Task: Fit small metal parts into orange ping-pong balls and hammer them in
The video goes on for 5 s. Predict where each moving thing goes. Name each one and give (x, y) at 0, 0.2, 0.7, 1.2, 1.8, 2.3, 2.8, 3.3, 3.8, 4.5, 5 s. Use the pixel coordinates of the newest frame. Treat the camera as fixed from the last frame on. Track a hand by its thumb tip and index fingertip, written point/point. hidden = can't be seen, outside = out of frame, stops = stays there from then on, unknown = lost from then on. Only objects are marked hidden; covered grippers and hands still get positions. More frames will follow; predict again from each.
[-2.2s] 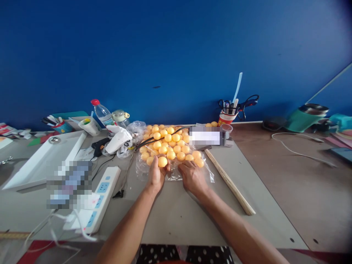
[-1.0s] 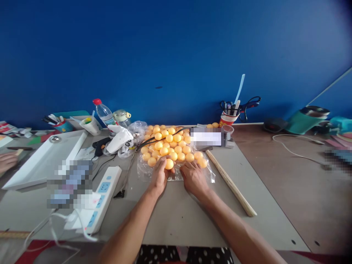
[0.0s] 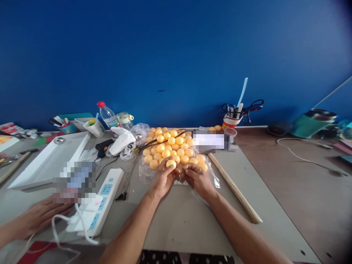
orange ping-pong ball: (171, 164) (174, 166) (177, 167) stops
left hand: (176, 165)/(173, 158) (178, 167)/(176, 161) (181, 170)/(179, 162) stops

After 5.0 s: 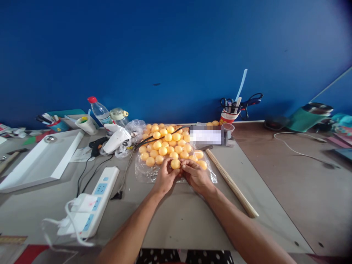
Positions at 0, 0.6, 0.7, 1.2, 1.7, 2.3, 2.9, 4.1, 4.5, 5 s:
left hand: (181, 167)/(175, 160) (176, 163)/(170, 158) (175, 163)/(170, 158) (176, 164)/(170, 158) (176, 165)/(171, 159) (178, 165)/(173, 159) (179, 167)/(174, 159) stops
right hand: (183, 165)/(185, 165) (187, 166)/(184, 165) (186, 169)/(182, 169) (189, 171)/(188, 173) (186, 169)/(183, 172) (183, 166)/(184, 168) (185, 163)/(188, 165) (185, 163)/(186, 163) (184, 165)/(184, 165) (183, 165)/(184, 166)

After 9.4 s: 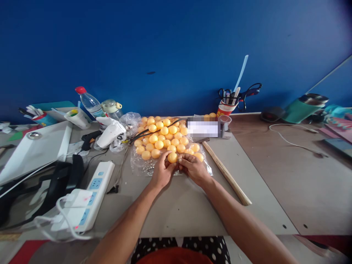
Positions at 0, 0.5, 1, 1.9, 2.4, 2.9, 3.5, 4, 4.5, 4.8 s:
left hand: (176, 162)/(172, 152) (175, 162)/(172, 153) (175, 163)/(172, 154) (175, 164)/(172, 154) (174, 164)/(172, 155) (177, 161)/(172, 152) (176, 161)/(173, 151) (172, 159)/(171, 150) (169, 154)/(170, 150) (168, 154)/(171, 151)
right hand: (178, 159)/(179, 162) (177, 159)/(179, 164) (177, 159)/(179, 164) (177, 161)/(179, 162) (177, 161)/(179, 161) (180, 157)/(182, 158) (181, 158)/(181, 156) stops

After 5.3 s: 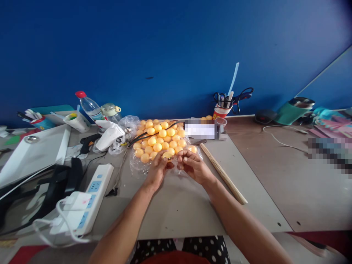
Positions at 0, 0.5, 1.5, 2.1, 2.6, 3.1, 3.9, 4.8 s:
wooden-handled hammer: (220, 169) (214, 161) (180, 158) (178, 162) (176, 164) stops
left hand: (168, 157)/(168, 153) (169, 158)/(167, 154) (157, 151)/(165, 152) (159, 151)/(164, 150) (160, 151)/(164, 151) (157, 149)/(163, 155) (155, 149)/(164, 157) (157, 151)/(164, 159)
right hand: (184, 158)/(181, 155) (207, 154)/(207, 150) (183, 162)/(181, 166) (182, 165)/(179, 168) (181, 166)/(178, 169) stops

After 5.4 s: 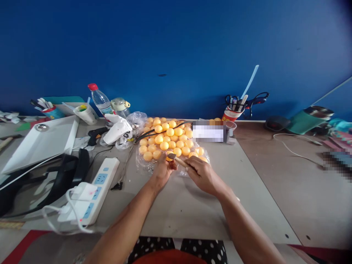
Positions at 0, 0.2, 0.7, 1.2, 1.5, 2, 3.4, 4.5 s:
wooden-handled hammer: (183, 164) (184, 163) (185, 162) (189, 159) (189, 160) (189, 160) (187, 162) (190, 161)
left hand: (168, 149)/(172, 152) (169, 148)/(172, 154) (167, 148)/(172, 157) (171, 150)/(171, 155) (168, 149)/(172, 152) (168, 150)/(170, 153) (172, 153)/(171, 155) (181, 158)/(174, 155)
right hand: (189, 167)/(187, 171) (189, 167)/(188, 172) (190, 166)/(188, 171) (193, 163)/(194, 170) (193, 163)/(196, 171) (193, 164)/(195, 170) (191, 164)/(192, 170) (195, 164)/(197, 171)

